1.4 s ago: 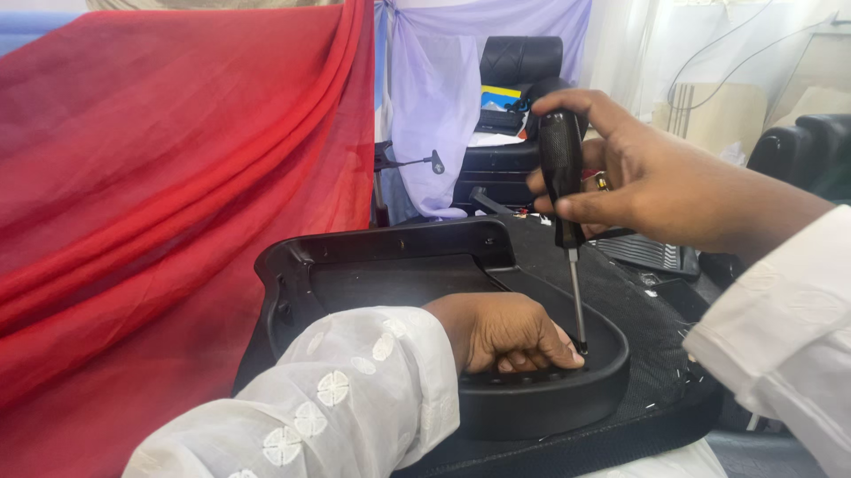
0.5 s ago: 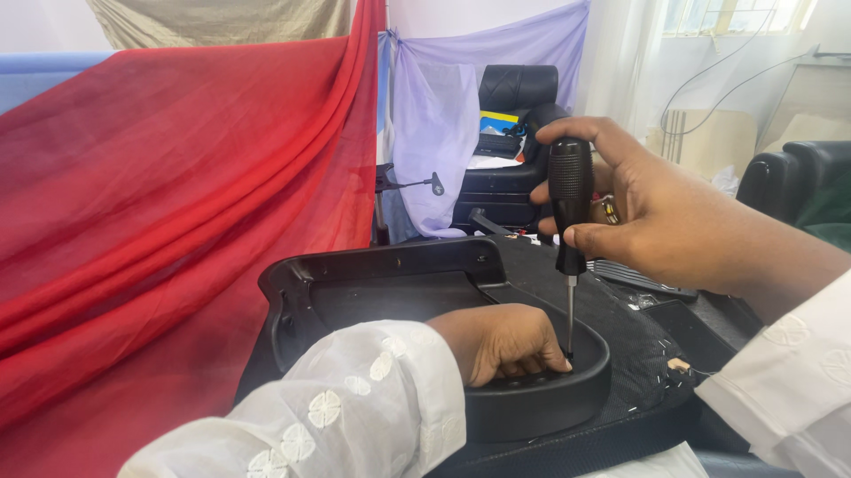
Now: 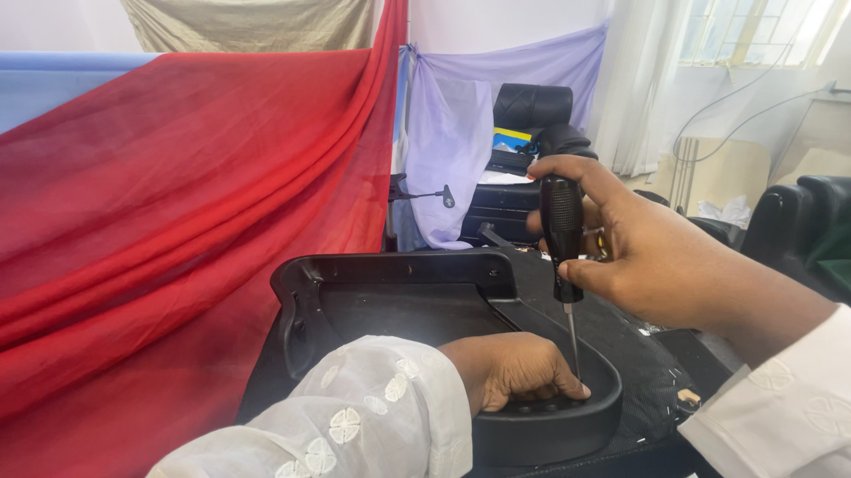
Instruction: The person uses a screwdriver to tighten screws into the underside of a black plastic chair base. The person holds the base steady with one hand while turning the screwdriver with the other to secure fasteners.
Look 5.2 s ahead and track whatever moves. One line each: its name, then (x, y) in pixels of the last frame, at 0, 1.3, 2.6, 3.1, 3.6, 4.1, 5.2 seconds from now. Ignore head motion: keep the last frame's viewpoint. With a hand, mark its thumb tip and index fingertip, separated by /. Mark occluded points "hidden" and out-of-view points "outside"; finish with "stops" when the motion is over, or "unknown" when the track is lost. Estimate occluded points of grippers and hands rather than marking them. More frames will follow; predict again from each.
black-handled screwdriver: (565, 266) (581, 269) (588, 267) (586, 275) (583, 272) (575, 274) (577, 276)
left hand: (590, 389)/(579, 395) (584, 399)/(570, 403) (586, 395)/(574, 408) stops
right hand: (540, 263)/(508, 155) (555, 264)/(556, 158) (574, 244)/(582, 160) (567, 269)/(580, 198) (570, 276)/(579, 189) (566, 286)/(573, 193) (565, 276)/(580, 186)

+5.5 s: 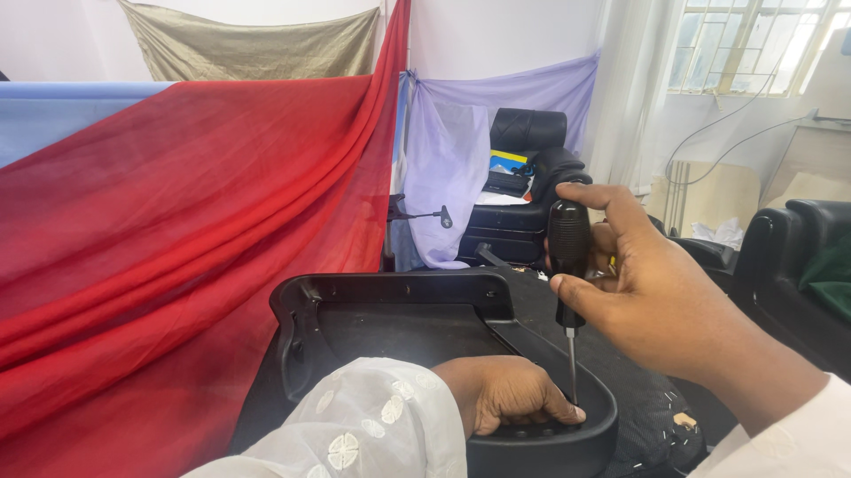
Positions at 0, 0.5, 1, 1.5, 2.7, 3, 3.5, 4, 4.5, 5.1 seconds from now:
black-handled screwdriver: (569, 289) (571, 296) (635, 227) (631, 358) (555, 320) (535, 324) (545, 318) (550, 308) (577, 330) (586, 333)
small screw: (576, 406) (579, 414) (569, 428) stops
small screw: hidden hidden hidden hidden (486, 351) (494, 348) (506, 343) hidden hidden hidden
left hand: (584, 416)/(574, 429) (585, 421)/(570, 424) (566, 401)/(566, 406) (536, 370)/(529, 366) (439, 284)/(506, 334) (431, 277)/(523, 315) (426, 274)/(524, 321) (449, 278)/(503, 322) (514, 358)/(529, 378) (540, 363)/(540, 378)
right hand: (560, 284)/(563, 196) (556, 285)/(570, 205) (652, 218)/(699, 142) (574, 331)/(579, 337) (516, 341)/(519, 338) (501, 349)/(510, 339) (515, 341)/(517, 339) (523, 324)/(530, 328) (540, 353)/(543, 345) (557, 341)/(557, 337)

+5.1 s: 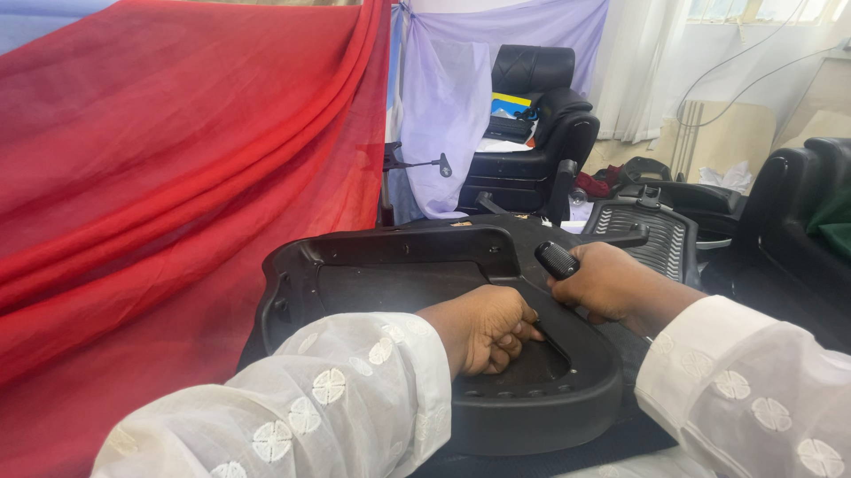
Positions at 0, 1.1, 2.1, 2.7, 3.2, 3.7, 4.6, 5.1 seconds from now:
black-handled screwdriver: (585, 287) (597, 281) (605, 294) (597, 310) (619, 302) (609, 326) (602, 317) (570, 289)
black plastic chair base: (433, 332) (433, 331) (419, 323) (408, 331) (417, 327) (414, 340) (411, 338) (421, 340)
small screw: hidden hidden (544, 283) (537, 295) (552, 292) (549, 314) (539, 307) hidden
left hand: (537, 315)/(536, 330) (539, 308)/(527, 318) (527, 299)/(512, 306) (502, 282)/(501, 301) (508, 275)/(503, 287) (511, 295)/(507, 312) (532, 302)/(521, 316) (521, 315)/(516, 324)
right hand: (555, 295)/(555, 290) (542, 292)/(549, 285) (549, 276)/(552, 267) (543, 296)/(547, 281) (560, 286)/(567, 278) (547, 312)/(556, 304) (540, 308)/(548, 302) (532, 312)/(540, 313)

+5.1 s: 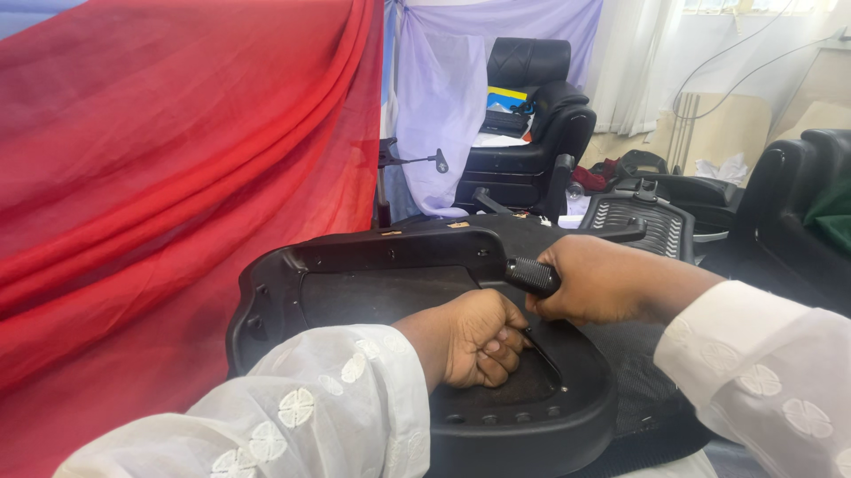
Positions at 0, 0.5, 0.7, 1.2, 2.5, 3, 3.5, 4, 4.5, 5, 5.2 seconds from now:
black-handled screwdriver: (572, 291) (572, 308) (571, 312) (568, 308) (571, 303) (578, 197) (561, 206) (548, 215) (536, 224) (522, 226) (513, 229)
left hand: (522, 317)/(516, 327) (522, 335)/(522, 335) (523, 335)/(515, 331) (524, 338)/(504, 329) (531, 333)/(511, 330) (531, 333)/(510, 330) (529, 331)/(509, 327) (528, 336)/(510, 326) (528, 337)/(511, 326) (551, 337)/(530, 335) (551, 332)/(529, 334)
right hand: (533, 315)/(541, 315) (524, 331)/(535, 329) (529, 336)/(536, 333) (530, 330)/(531, 323) (533, 324)/(533, 314) (569, 164)/(566, 137) (560, 173)/(559, 150) (540, 192)/(547, 144) (522, 220)/(508, 112) (509, 220)/(512, 120) (501, 224)/(482, 123)

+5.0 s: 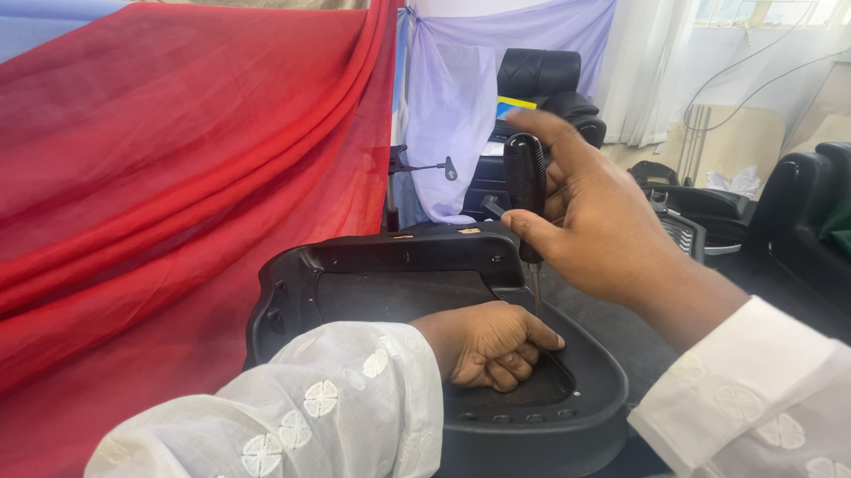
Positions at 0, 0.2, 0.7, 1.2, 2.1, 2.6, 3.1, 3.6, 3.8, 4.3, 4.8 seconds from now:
right hand: (516, 223)/(520, 124) (509, 226)/(492, 126) (508, 236)/(497, 148) (511, 237)/(501, 151) (512, 249)/(496, 156) (509, 237)/(473, 135) (507, 243)/(498, 151) (510, 228)/(526, 122) (517, 225)/(542, 109) (514, 240)/(506, 144) (510, 218)/(501, 113)

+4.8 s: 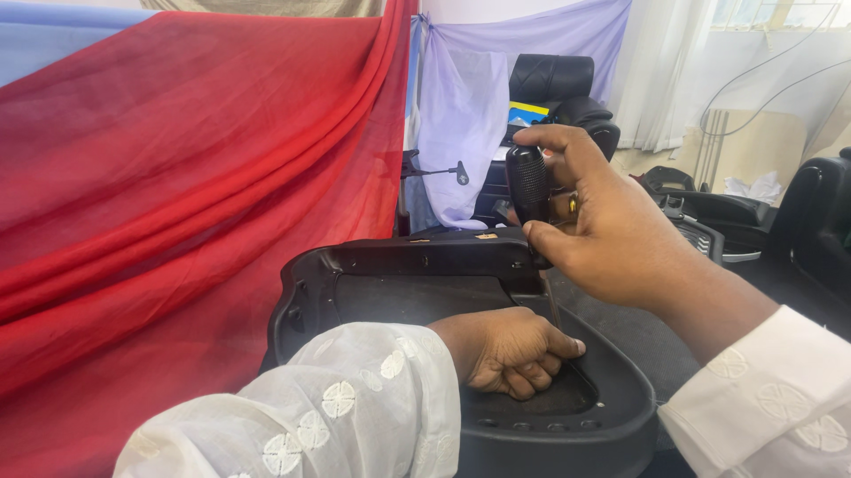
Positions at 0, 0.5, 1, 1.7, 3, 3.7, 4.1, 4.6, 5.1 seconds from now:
right hand: (518, 227)/(509, 126) (513, 238)/(490, 145) (516, 238)/(515, 150) (513, 222)/(516, 134) (523, 234)/(525, 156) (518, 229)/(494, 132) (528, 223)/(514, 122) (522, 238)/(494, 139) (527, 245)/(503, 148)

